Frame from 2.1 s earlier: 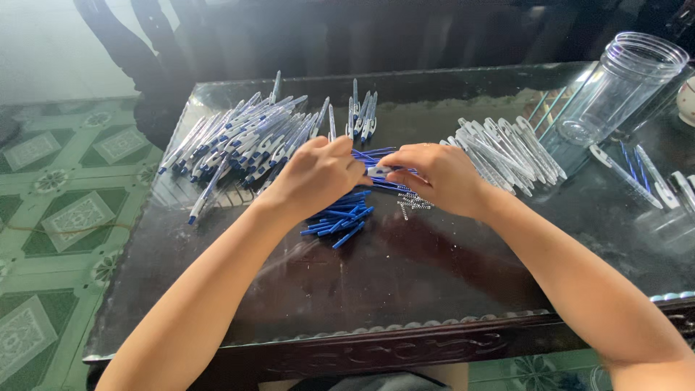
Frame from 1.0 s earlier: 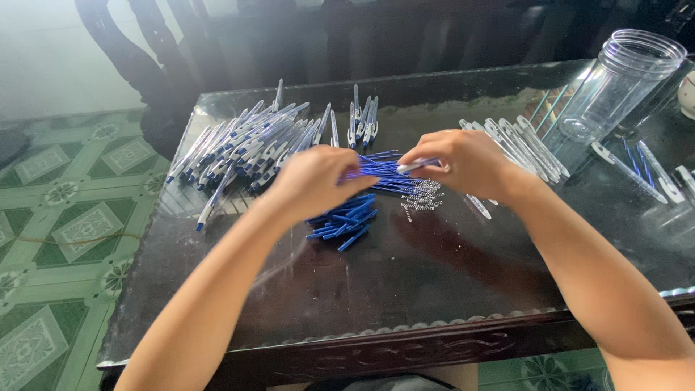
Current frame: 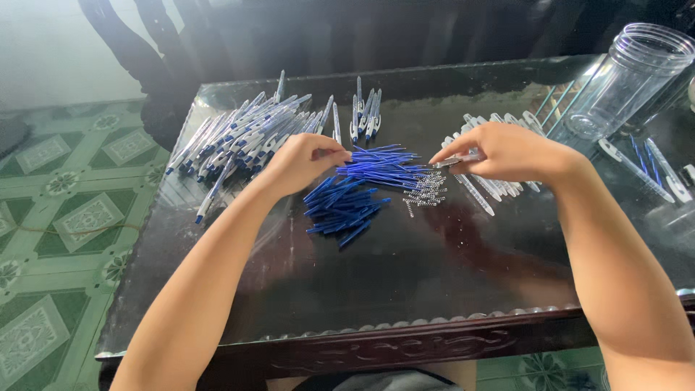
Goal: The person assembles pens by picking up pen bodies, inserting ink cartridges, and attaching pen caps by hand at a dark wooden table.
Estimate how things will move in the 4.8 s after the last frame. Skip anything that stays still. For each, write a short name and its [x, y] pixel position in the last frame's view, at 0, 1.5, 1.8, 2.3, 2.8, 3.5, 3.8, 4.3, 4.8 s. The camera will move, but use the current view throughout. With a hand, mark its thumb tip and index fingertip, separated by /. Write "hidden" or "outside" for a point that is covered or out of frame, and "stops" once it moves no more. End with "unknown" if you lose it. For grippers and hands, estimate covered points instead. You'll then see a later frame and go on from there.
clear pen with white clip: [337, 125] [393, 149] [391, 156] [392, 159] [449, 128] [438, 148] [436, 160] [463, 164] [481, 127]
left hand: [346, 156]/[348, 158] [376, 151]/[365, 161] [375, 153]/[360, 166] [369, 162]/[361, 178] [327, 174]/[323, 191] [381, 169]/[373, 161] [378, 166]/[374, 167] [343, 152]/[336, 157] [362, 104]/[349, 101]
right hand: [452, 171]/[438, 162] [399, 159]/[384, 132] [397, 162]/[393, 156] [396, 166]/[379, 155] [442, 130]/[414, 125] [428, 154]/[400, 151] [423, 165]/[395, 166] [464, 172]/[437, 165] [474, 144]/[473, 136]

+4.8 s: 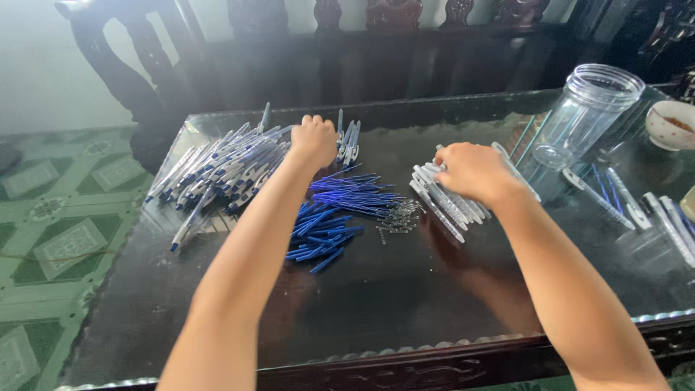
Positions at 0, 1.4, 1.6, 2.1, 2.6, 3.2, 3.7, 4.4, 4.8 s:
clear pen with white clip: hidden [356, 194] [364, 196] [388, 183] [395, 186] [389, 182] [414, 190] [432, 161] [441, 159]
left hand: [337, 137]/[325, 134] [326, 183]/[323, 191] [338, 196]/[321, 206] [306, 197]/[306, 215] [329, 208]/[311, 204] [337, 193]/[330, 192] [326, 192]/[319, 190] [328, 184]/[321, 180] [344, 154]/[329, 148]
right hand: [440, 175]/[440, 168] [365, 188]/[369, 197] [361, 204]/[353, 196] [381, 191]/[361, 186] [388, 195]/[381, 189] [386, 188]/[368, 185] [404, 199]/[396, 190] [431, 168]/[432, 163] [435, 168]/[439, 158]

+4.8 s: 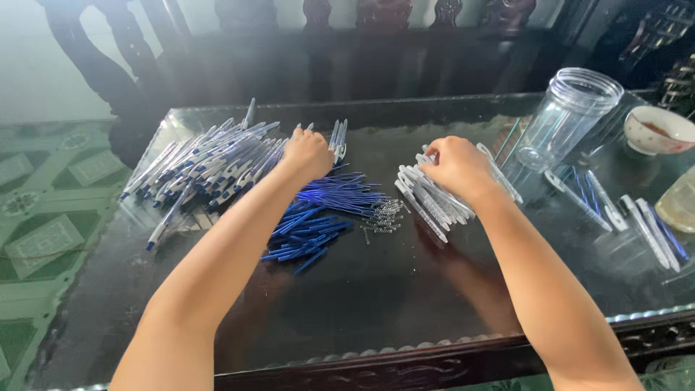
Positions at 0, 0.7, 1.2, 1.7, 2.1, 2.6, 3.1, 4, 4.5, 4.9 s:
clear pen with white clip: hidden [350, 176] [345, 191] [357, 191] [365, 195] [388, 178] [406, 169] [410, 194] [426, 157] [432, 149]
blue ink cartridge: hidden hidden hidden [329, 190] [314, 193] [305, 189] [286, 184] hidden hidden hidden
left hand: [334, 153]/[318, 147] [340, 184]/[334, 187] [335, 199]/[319, 211] [326, 193]/[316, 209] [327, 196]/[319, 211] [313, 194]/[301, 196] [276, 206]/[278, 220] [313, 179]/[308, 184] [336, 148]/[319, 140] [348, 154]/[331, 149]
right hand: [424, 169]/[428, 159] [364, 181]/[342, 168] [357, 201]/[335, 195] [360, 196]/[343, 190] [363, 189]/[347, 192] [384, 183]/[363, 180] [398, 168]/[381, 168] [403, 197]/[391, 196] [426, 157]/[424, 157] [434, 154]/[440, 148]

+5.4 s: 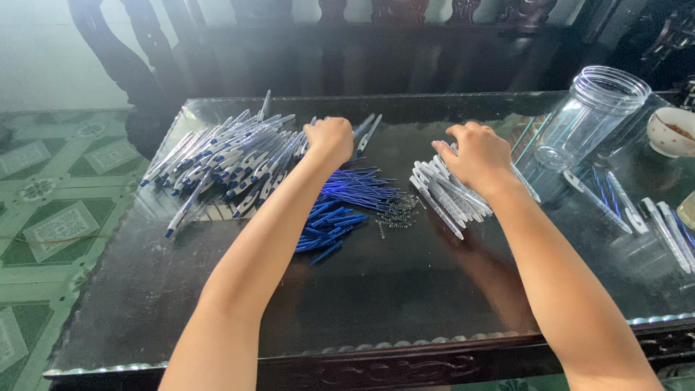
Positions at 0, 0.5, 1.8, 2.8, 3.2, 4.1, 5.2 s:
clear pen with white clip: [361, 128] [376, 159] [390, 174] [428, 189] [450, 143] hidden hidden
clear pen with white clip: [369, 133] [369, 133] [369, 133] [369, 133] [369, 133] [389, 136] [360, 187]
left hand: [339, 144]/[338, 140] [365, 159]/[363, 157] [325, 194]/[309, 186] [326, 185]/[321, 177] [363, 135]/[342, 127] [363, 147]/[364, 131] [345, 194]/[329, 199]
right hand: [441, 143]/[452, 133] [387, 157]/[378, 158] [391, 183]/[375, 171] [429, 194]/[412, 187] [449, 148]/[453, 141] [444, 149]/[449, 132] [364, 192]/[366, 195]

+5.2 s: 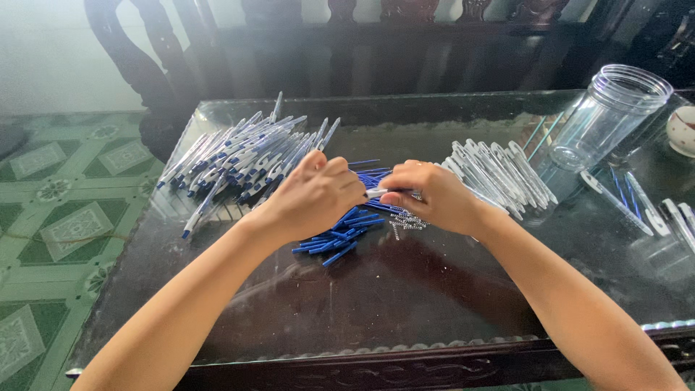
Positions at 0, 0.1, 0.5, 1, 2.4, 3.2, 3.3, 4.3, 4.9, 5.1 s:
clear pen with white clip: [382, 192] [391, 189] [421, 168] [423, 174] [442, 194] [468, 156] [468, 156] hidden hidden hidden
clear pen with white clip: hidden hidden [321, 137] [321, 137] [321, 137] [321, 137] [321, 137] [321, 131] [392, 172] [392, 180]
blue pen plunger: hidden hidden hidden hidden [396, 242] [387, 247] [381, 245] [376, 239] stops
left hand: [363, 197]/[347, 202] [363, 196]/[346, 205] [330, 182]/[326, 198] [325, 220]/[306, 224] [349, 180]/[350, 173] [390, 265]/[387, 251] [390, 267]/[381, 251] [320, 151]/[313, 142] [371, 168]/[370, 169] [358, 174]/[352, 185]
right hand: [382, 196]/[384, 199] [383, 200]/[378, 190] [414, 178]/[390, 166] [417, 182]/[413, 174] [443, 203]/[434, 192] [461, 167]/[461, 156] [460, 167]/[461, 155] [465, 150]/[466, 136] [397, 179]/[387, 169] [394, 180]/[387, 180]

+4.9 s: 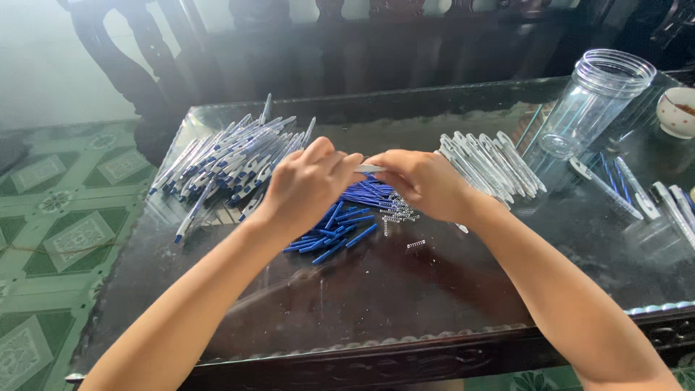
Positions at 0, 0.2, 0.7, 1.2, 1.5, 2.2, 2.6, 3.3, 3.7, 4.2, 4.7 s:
clear pen with white clip: [367, 168] [366, 176] [381, 186] [410, 168] [414, 168] [412, 182] [425, 189] [450, 143] [453, 144] hidden hidden
clear pen with white clip: hidden hidden hidden hidden hidden hidden hidden hidden [265, 147] [359, 173] [369, 180]
left hand: [352, 165]/[351, 166] [338, 172]/[333, 183] [354, 194]/[338, 207] [306, 182]/[312, 200] [297, 182]/[300, 199] [349, 180]/[345, 183] [339, 186]/[331, 177] [284, 173]/[268, 162] [278, 158]/[272, 159] [343, 170]/[345, 172] [354, 176]/[340, 188]
right hand: [378, 175]/[368, 166] [375, 176]/[369, 177] [382, 194]/[369, 184] [412, 175]/[385, 169] [415, 173]/[392, 171] [411, 191]/[384, 190] [437, 199]/[415, 195] [465, 156]/[457, 149] [458, 159]/[461, 146] [366, 186]/[359, 176] [374, 182]/[369, 180]

